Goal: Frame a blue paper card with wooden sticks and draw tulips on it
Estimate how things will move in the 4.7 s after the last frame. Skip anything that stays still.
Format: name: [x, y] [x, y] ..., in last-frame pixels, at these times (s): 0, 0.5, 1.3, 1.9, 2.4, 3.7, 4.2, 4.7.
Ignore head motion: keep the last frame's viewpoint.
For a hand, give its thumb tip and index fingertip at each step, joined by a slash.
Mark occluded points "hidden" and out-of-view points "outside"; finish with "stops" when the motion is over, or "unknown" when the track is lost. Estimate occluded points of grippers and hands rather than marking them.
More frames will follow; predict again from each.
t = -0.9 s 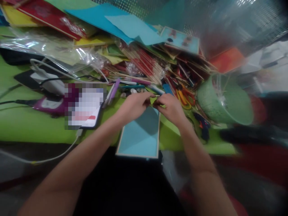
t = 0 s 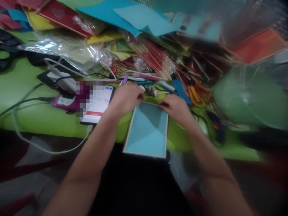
blue hot glue gun: [218, 124] [218, 124] [218, 124] [218, 124] [221, 126] [165, 103] stops
left hand: [140, 99]/[143, 101] [140, 99]/[140, 101] [140, 95]/[141, 97] [135, 120]/[138, 114] [138, 124]/[141, 117] [141, 127]/[142, 120] stops
right hand: [161, 106]/[159, 107] [171, 102]/[169, 104] [169, 103]/[167, 105] [222, 118]/[223, 115] [216, 128]/[219, 129] [157, 111]/[159, 115] [156, 111]/[157, 113] [156, 111]/[160, 115]

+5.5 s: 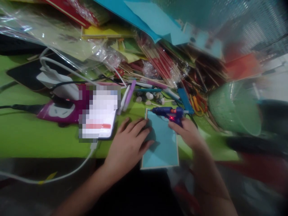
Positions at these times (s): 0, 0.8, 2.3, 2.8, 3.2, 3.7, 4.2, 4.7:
blue hot glue gun: [172, 114] [176, 114] [176, 115] [177, 115] [178, 115] [179, 116] [180, 116] [185, 116]
right hand: [167, 122]/[168, 124] [171, 123]/[170, 123] [170, 122]/[175, 128] [171, 123]/[176, 128] [172, 123]/[177, 129] [173, 124]/[180, 130] [175, 124]/[180, 129] [179, 124]/[178, 122]

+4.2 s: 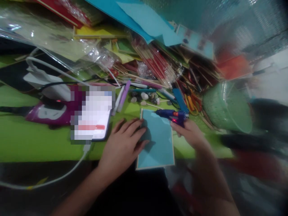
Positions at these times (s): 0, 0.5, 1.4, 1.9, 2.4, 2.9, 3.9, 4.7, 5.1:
blue hot glue gun: [175, 116] [180, 115] [178, 116] [180, 117] [181, 117] [180, 118] [188, 119] [189, 120] [191, 119]
right hand: [169, 124]/[175, 129] [174, 123]/[173, 121] [173, 124]/[178, 129] [174, 123]/[181, 131] [176, 124]/[181, 131] [174, 124]/[180, 130] [183, 126]/[189, 135] [184, 126]/[191, 135] [185, 126]/[192, 136]

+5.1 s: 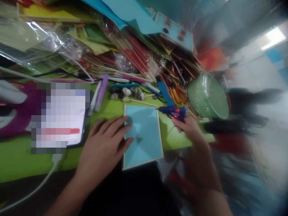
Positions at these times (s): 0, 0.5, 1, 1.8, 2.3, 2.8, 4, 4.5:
blue hot glue gun: [176, 112] [174, 112] [172, 113] [171, 113] [173, 114] [174, 114] [193, 122] [193, 122]
right hand: [171, 119]/[178, 128] [169, 119]/[177, 127] [167, 120]/[174, 128] [165, 120]/[173, 127] [168, 120]/[176, 129] [169, 121]/[177, 129] [202, 122]/[200, 124] [149, 102]/[148, 103]

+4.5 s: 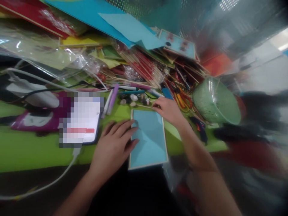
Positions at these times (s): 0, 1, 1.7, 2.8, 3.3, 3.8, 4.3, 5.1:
left hand: [136, 138]/[138, 130] [139, 132]/[140, 120] [138, 130]/[141, 117] [139, 128]/[140, 115] [140, 127]/[140, 115] [136, 124]/[138, 113] [135, 124]/[135, 111] [134, 121]/[135, 110]
right hand: [154, 107]/[153, 108] [154, 110]/[153, 112] [152, 110]/[151, 111] [164, 116]/[158, 113] [162, 119]/[157, 114] [162, 117]/[158, 113] [156, 120]/[151, 112] [160, 117]/[156, 112]

